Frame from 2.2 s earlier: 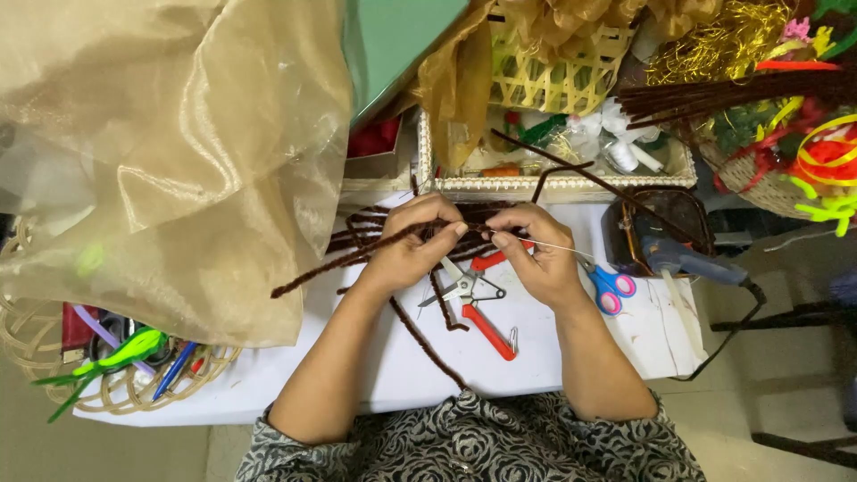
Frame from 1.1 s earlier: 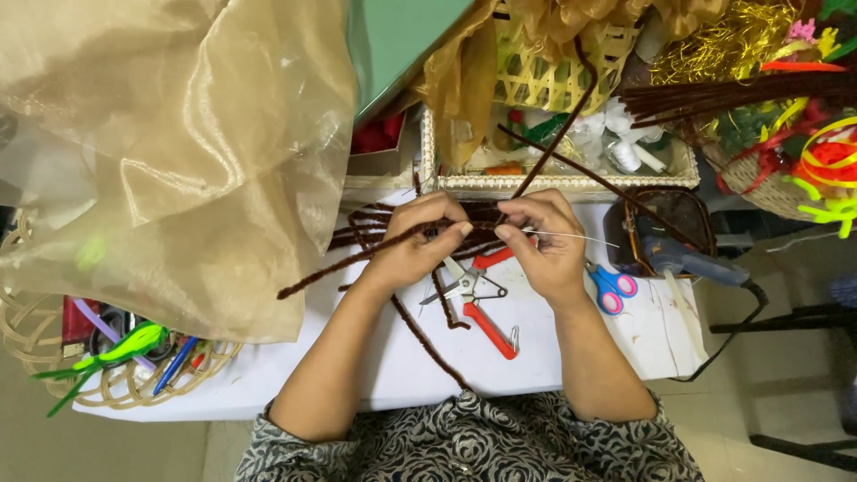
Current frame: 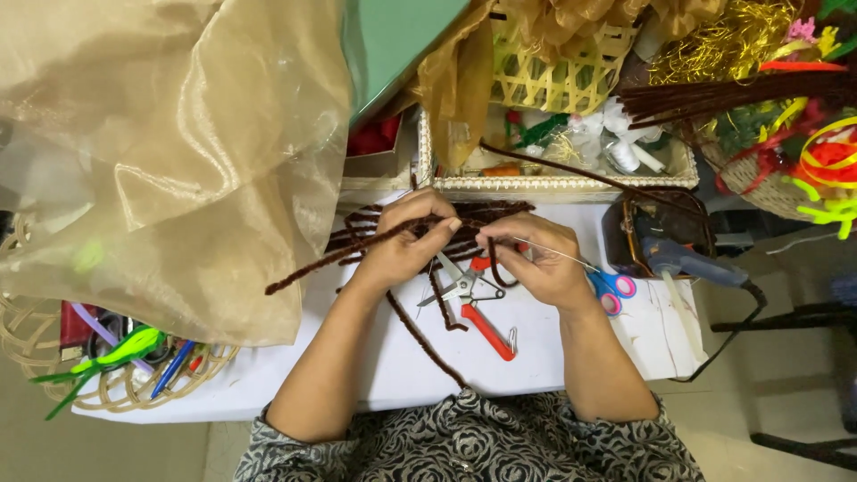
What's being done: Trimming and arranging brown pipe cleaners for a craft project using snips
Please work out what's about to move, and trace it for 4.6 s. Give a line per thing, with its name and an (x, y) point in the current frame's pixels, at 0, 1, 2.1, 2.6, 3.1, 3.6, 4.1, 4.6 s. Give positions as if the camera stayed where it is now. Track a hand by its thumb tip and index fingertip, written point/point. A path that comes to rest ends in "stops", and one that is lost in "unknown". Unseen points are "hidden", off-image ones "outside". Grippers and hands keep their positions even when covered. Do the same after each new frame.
brown pipe cleaner wound on thin wire: (423, 222) (424, 221) (427, 227) (434, 229) (425, 221) (429, 208) stops
left hand: (459, 218)/(453, 226) (456, 218)/(455, 223) (464, 226)/(460, 231) (467, 229)/(464, 233) (459, 223)/(457, 227) (447, 205)/(456, 202) (438, 207)/(446, 212) (427, 204)/(441, 199)
right hand: (487, 246)/(483, 231) (499, 226)/(494, 208) (499, 233)/(516, 220) (505, 218)/(518, 215) (492, 233)/(497, 223) (506, 224)/(506, 222) (508, 222)/(510, 220) (520, 216)/(519, 216)

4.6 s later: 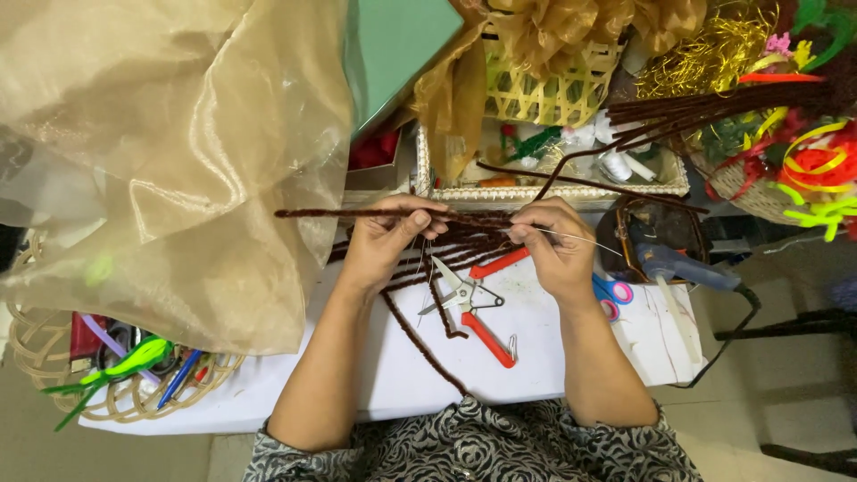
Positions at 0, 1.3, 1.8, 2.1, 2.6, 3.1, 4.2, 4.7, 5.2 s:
brown pipe cleaner wound on thin wire: (434, 214) (428, 230) (437, 223) (439, 217) (420, 247) (410, 241) (423, 253) (418, 250) (407, 246)
left hand: (428, 213)/(441, 208) (439, 221)/(460, 219) (433, 223)/(466, 213) (423, 210)/(458, 200) (485, 252)/(486, 243) (467, 232)/(468, 234) (484, 245)/(486, 247) (478, 247)/(479, 249) (469, 232)/(471, 235)
right hand: (517, 223)/(516, 223) (505, 238)/(502, 237) (519, 229)/(518, 225) (520, 226)/(519, 224) (491, 252)/(491, 251) (491, 252)/(488, 230) (500, 228)/(507, 227) (508, 248)/(495, 221) (505, 248)/(486, 244)

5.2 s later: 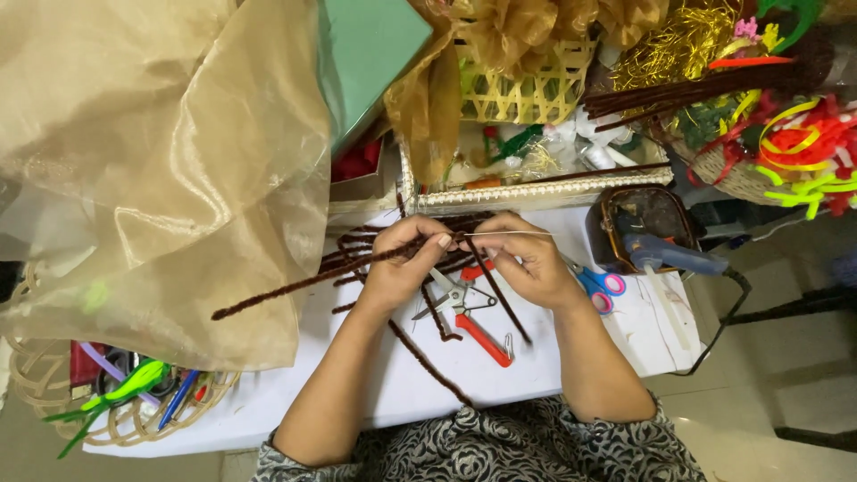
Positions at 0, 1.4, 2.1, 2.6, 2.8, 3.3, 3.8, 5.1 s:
brown pipe cleaner wound on thin wire: (391, 253) (397, 256) (390, 255) (405, 262) (405, 261) (396, 255) (393, 253) (416, 250)
left hand: (451, 235)/(453, 239) (457, 245)/(459, 251) (449, 236)/(450, 240) (463, 247)/(462, 254) (462, 246)/(462, 251) (452, 238)/(455, 244) stops
right hand: (487, 249)/(468, 246) (481, 250)/(472, 225) (485, 256)/(480, 220) (487, 239)/(507, 224) (483, 234)/(493, 224) (480, 239)/(478, 230) (487, 243)/(476, 233) (477, 238)/(477, 223)

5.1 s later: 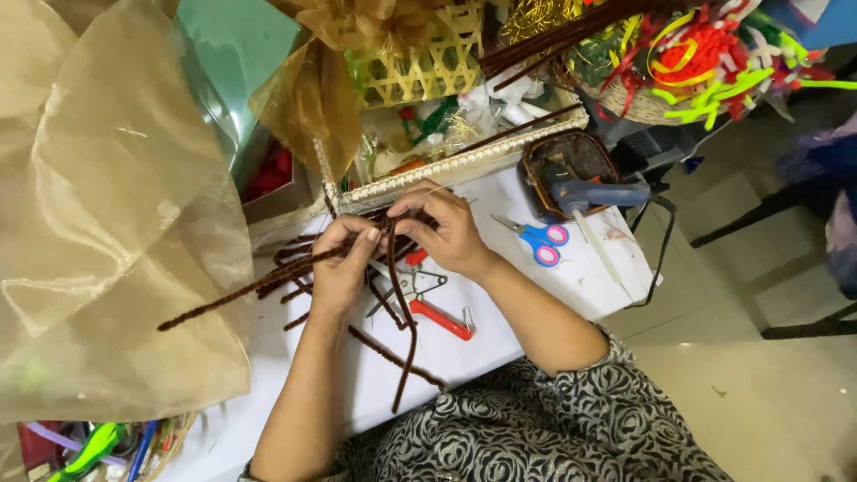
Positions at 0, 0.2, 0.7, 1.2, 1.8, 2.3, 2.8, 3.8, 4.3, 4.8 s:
brown pipe cleaner wound on thin wire: (337, 250) (331, 250) (330, 250) (339, 261) (335, 259) (327, 261) (319, 260) (332, 264) (315, 258) (322, 260)
right hand: (391, 224)/(389, 209) (385, 227)/(381, 217) (387, 234)/(382, 215) (395, 229)/(415, 216) (392, 219)/(393, 202) (398, 215)/(395, 217) (410, 223)/(395, 218) (410, 219)/(425, 211) (397, 217)/(395, 201) (406, 215)/(405, 212)

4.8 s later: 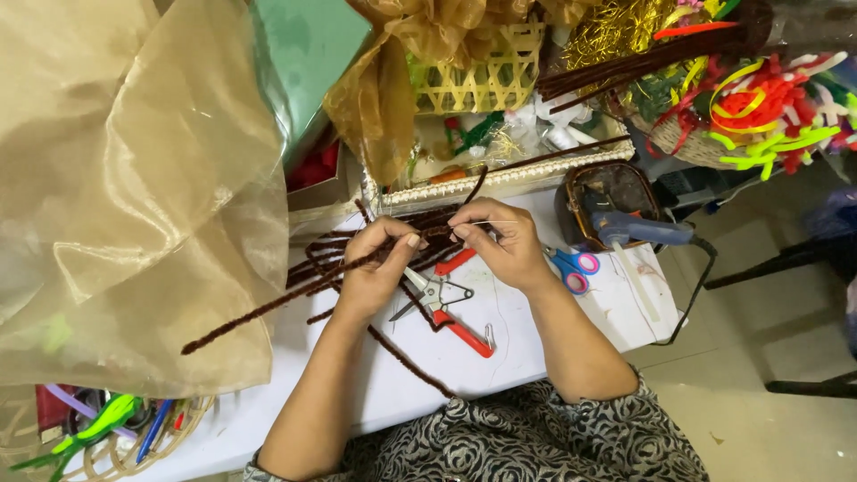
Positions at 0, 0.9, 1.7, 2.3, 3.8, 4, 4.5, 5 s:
brown pipe cleaner wound on thin wire: (366, 260) (364, 259) (380, 266) (349, 216) (341, 254) stops
straight brown pipe cleaner: (524, 162) (524, 162) (524, 162) (524, 162) (524, 162) (524, 162) (515, 165) (516, 132)
left hand: (417, 235)/(419, 242) (413, 235)/(415, 241) (426, 241)/(427, 245) (358, 209)/(364, 208) (375, 242)/(382, 247) stops
right hand: (455, 226)/(454, 222) (449, 243)/(443, 237) (458, 222)/(469, 213) (467, 221)/(469, 230) (476, 183)/(479, 171) (470, 208)/(492, 207) (489, 178)/(482, 184) (482, 134)/(476, 121)

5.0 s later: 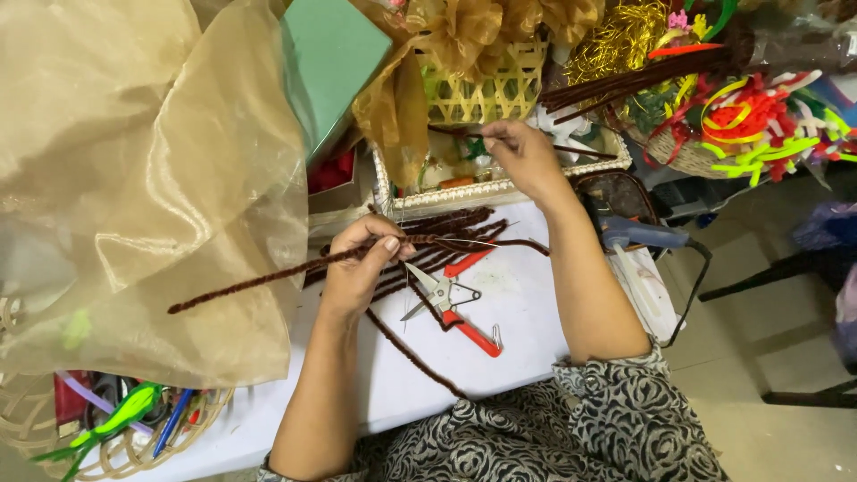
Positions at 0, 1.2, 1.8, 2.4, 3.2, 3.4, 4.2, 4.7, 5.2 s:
brown pipe cleaner wound on thin wire: (360, 250) (360, 252) (372, 260) (386, 268) (396, 259) (389, 235) (399, 230) (392, 209) (374, 215)
left hand: (397, 237)/(401, 242) (393, 242)/(399, 246) (419, 238)/(422, 243) (434, 239)/(437, 242) (391, 246)/(428, 229) (388, 223)/(424, 202) (380, 223)/(423, 209) (357, 218)/(390, 191) (357, 214)/(383, 199)
right hand: (491, 143)/(485, 131) (514, 145)/(511, 133) (472, 224)/(457, 212) (470, 227)/(456, 223) (478, 218)/(468, 222) (487, 197)/(473, 198) (489, 195)/(475, 197) (515, 187)/(500, 186) (504, 193)/(490, 193)

